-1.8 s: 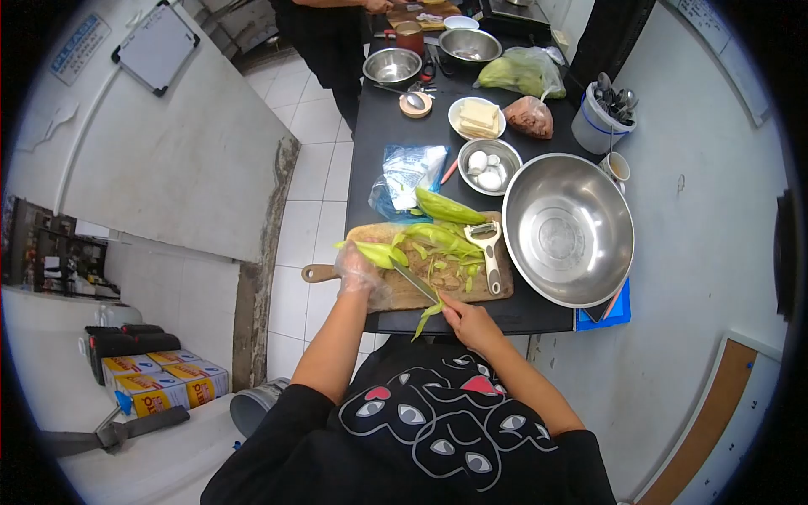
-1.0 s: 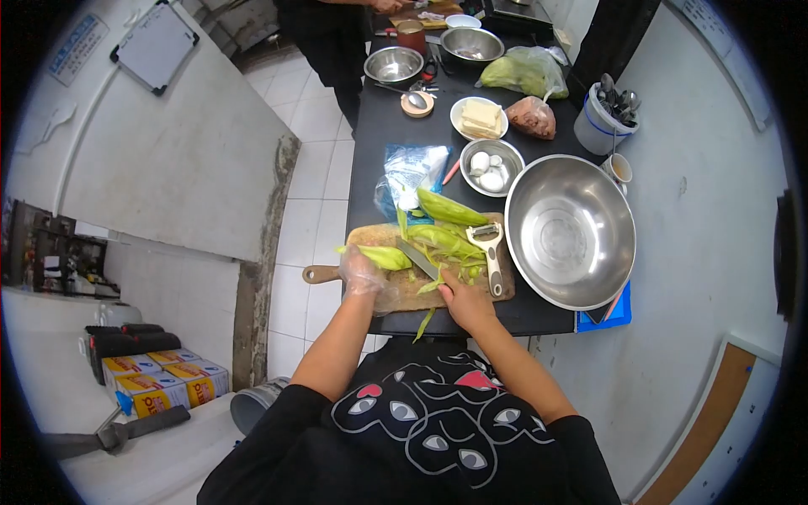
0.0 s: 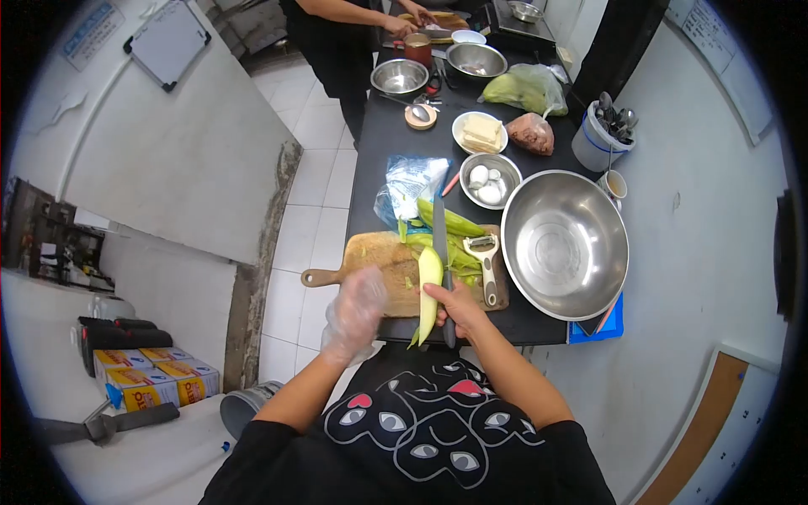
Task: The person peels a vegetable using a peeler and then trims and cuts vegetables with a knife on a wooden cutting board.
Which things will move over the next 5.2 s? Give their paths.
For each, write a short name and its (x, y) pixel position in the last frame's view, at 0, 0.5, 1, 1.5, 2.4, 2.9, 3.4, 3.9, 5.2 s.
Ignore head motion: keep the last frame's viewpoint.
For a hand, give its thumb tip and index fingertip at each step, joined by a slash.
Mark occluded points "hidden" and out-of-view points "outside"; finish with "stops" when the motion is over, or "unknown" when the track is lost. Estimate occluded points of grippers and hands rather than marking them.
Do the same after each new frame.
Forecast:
kitchen knife with dark handle: (443, 263) (416, 261) (412, 287) (413, 273) (417, 275) (418, 274) (412, 282) (406, 255) (428, 258)
peeled pale green chayote wedge: (429, 288) (393, 275) (382, 246) (382, 249) (389, 269) (390, 280) (392, 283) (404, 295) (387, 288)
left hand: (391, 294)/(389, 268) (352, 242)/(391, 239) (344, 220)/(376, 220) (346, 213)/(379, 221) (354, 226)/(389, 234) (364, 228)/(392, 236) (372, 251)/(376, 259) (388, 263)/(395, 269) (382, 252)/(400, 272)
right hand: (424, 286)/(427, 288) (437, 299)/(445, 269) (434, 315)/(441, 284) (437, 305)/(444, 274) (431, 303)/(440, 277) (436, 299)/(445, 275) (428, 303)/(439, 287) (415, 269)/(418, 274) (442, 280)/(454, 262)

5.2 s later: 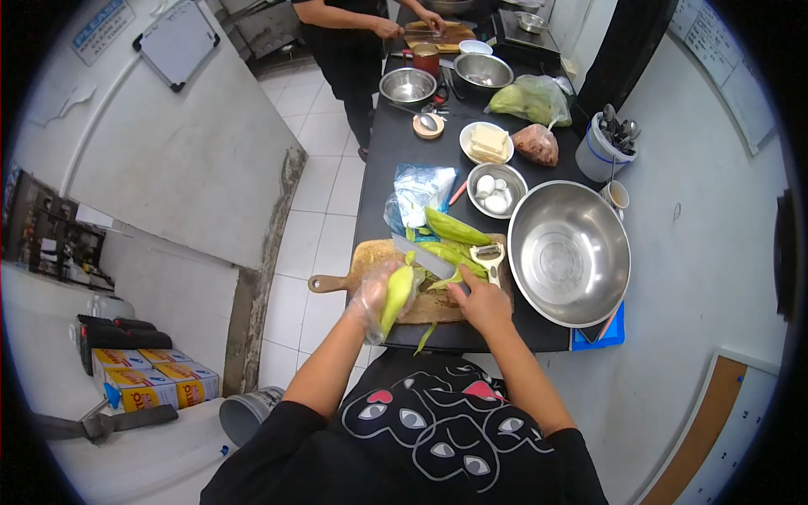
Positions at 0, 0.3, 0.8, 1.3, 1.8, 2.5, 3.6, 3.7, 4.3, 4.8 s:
kitchen knife with dark handle: (437, 265) (438, 277) (437, 260) (435, 257) (426, 252) (440, 270) (414, 258) (419, 264) (416, 308) (423, 298)
peeled pale green chayote wedge: (396, 294) (382, 281) (416, 269) (411, 260) (403, 257) (377, 253) (382, 268) (373, 267) (372, 254) (373, 271)
left hand: (392, 259)/(410, 278) (364, 248)/(391, 259) (385, 246)/(401, 241) (363, 244)/(399, 228) (378, 228)/(393, 213) (335, 237)/(369, 219) (343, 237)/(378, 223) (337, 234)/(370, 227) (361, 217)/(383, 210) (365, 232)/(389, 228)
right hand: (451, 287)/(463, 270) (446, 299)/(453, 289) (424, 302)/(450, 268) (429, 283)/(424, 282) (421, 282)/(414, 282) (442, 290)/(449, 271) (413, 287)/(418, 259) (433, 296)/(435, 264) (447, 331)/(440, 302) (444, 323)/(445, 291)

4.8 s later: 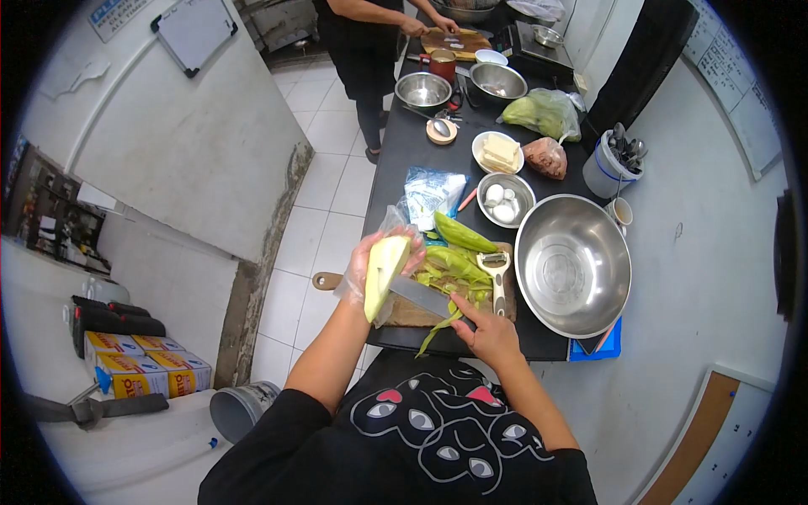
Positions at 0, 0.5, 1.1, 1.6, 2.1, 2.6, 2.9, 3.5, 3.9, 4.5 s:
kitchen knife with dark handle: (432, 300) (441, 288) (448, 287) (431, 306) (436, 300) (428, 311) (432, 300) (430, 295) (435, 296) (438, 296)
peeled pale green chayote wedge: (384, 271) (397, 285) (389, 287) (396, 286) (392, 286) (395, 281) (394, 286) (395, 285) (406, 287) (409, 289)
thin pale chayote core slice: hidden (410, 270) (414, 243) stops
left hand: (379, 232)/(402, 229) (389, 259)/(410, 256) (374, 256)/(399, 254) (386, 248)/(411, 253) (375, 257)/(401, 256) (381, 243)/(407, 247) (384, 246)/(405, 250) (383, 247)/(409, 250) (397, 251)/(419, 257) (402, 256)/(417, 262)
right hand: (451, 326)/(454, 295) (455, 310)/(461, 288) (465, 314)/(472, 297) (448, 328)/(453, 307) (451, 320)/(449, 313) (447, 332)/(448, 312) (448, 323)/(454, 301) (451, 318)/(450, 299) (455, 320)/(460, 306) (455, 320)/(459, 302)

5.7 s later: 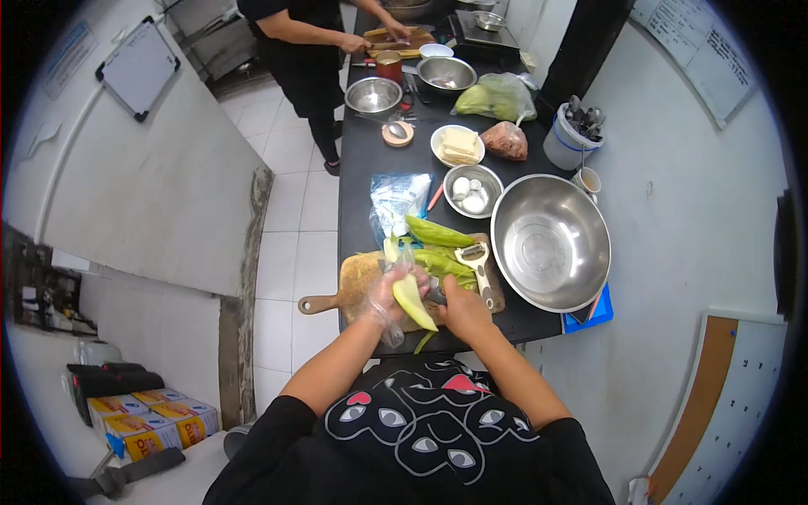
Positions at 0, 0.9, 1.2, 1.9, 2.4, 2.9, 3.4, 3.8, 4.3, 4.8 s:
kitchen knife with dark handle: (434, 290) (496, 320) (550, 303) (575, 281) (531, 290) (499, 310) (494, 299) (497, 296) (496, 303) (493, 304)
peeled pale green chayote wedge: (412, 302) (430, 281) (475, 256) (520, 228) stops
left hand: (405, 266)/(415, 266) (400, 250)/(407, 253) (455, 234)/(453, 234) (478, 234)/(464, 213) (424, 258)/(424, 235) (430, 335)/(443, 321) (420, 337)/(440, 330) (428, 289)/(438, 271) (426, 301)/(437, 280) (422, 251)/(423, 234)
right hand: (442, 310)/(449, 290) (495, 347)/(495, 340) (557, 323)/(535, 328) (582, 300)/(570, 309) (544, 315)/(541, 321) (523, 340)/(524, 339) (515, 333)/(516, 331) stops

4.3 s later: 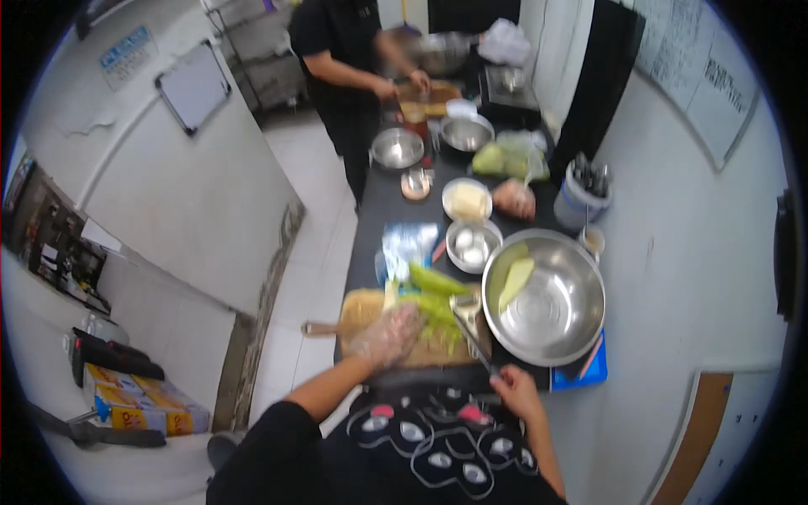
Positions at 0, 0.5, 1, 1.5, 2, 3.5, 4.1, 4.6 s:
kitchen knife with dark handle: (477, 350) (475, 350) (459, 363) (468, 361) (471, 360) (467, 348) (456, 344) (436, 329)
ridged green chayote wedge: (432, 306) (432, 306) (432, 306) (434, 317) (438, 322) (436, 324) (430, 313) (407, 303)
left hand: (411, 339)/(425, 322) (413, 292)/(416, 278) (418, 302)/(425, 297) (412, 341)/(420, 333) (421, 331)/(414, 311) (421, 342)/(418, 322) (417, 335)/(417, 309) (396, 296)/(414, 290)
right hand: (492, 379)/(499, 376) (489, 378)/(497, 378) (474, 385)/(483, 380) (482, 383)/(489, 385) (483, 385)/(493, 380) (475, 378)/(476, 355) (457, 371)/(457, 349) (443, 366)/(444, 336)

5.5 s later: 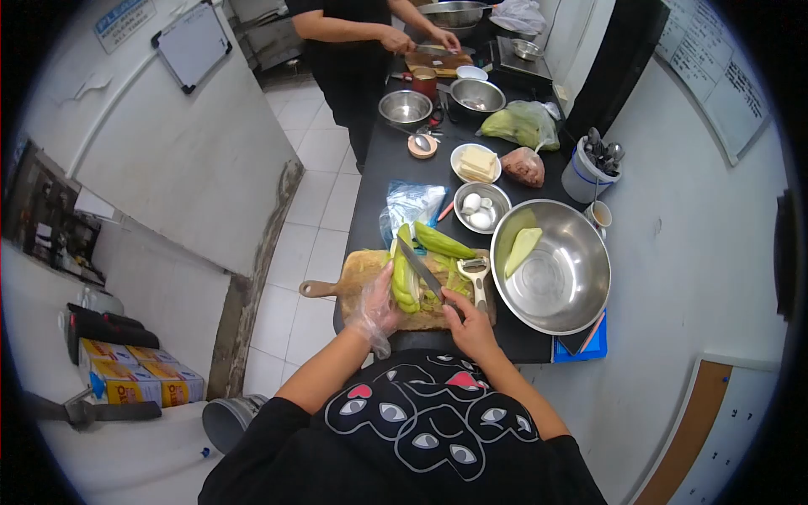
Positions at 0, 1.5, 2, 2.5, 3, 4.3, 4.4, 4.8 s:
kitchen knife with dark handle: (429, 279) (421, 290) (425, 317) (440, 278) stops
ridged green chayote wedge: (404, 271) (396, 317) (396, 312) (395, 313) (390, 302) (373, 296) (381, 292) (376, 297)
white vegetable peeler: (476, 279) (476, 279) (476, 279) (476, 279) (471, 280) (414, 268) (393, 297) (394, 295)
left hand: (388, 262)/(407, 262) (391, 304)/(395, 308) (385, 309)/(384, 313) (378, 318)/(384, 312) (378, 305)/(379, 300) (358, 292)/(362, 292) (362, 287)/(368, 289) (370, 300)/(370, 291)
right hand: (444, 310)/(445, 293) (439, 321)/(438, 311) (447, 347)/(446, 336) (448, 314)/(446, 299) (475, 306)/(485, 278) (422, 256)/(435, 263) (406, 271)/(418, 277) (407, 269)/(418, 275)

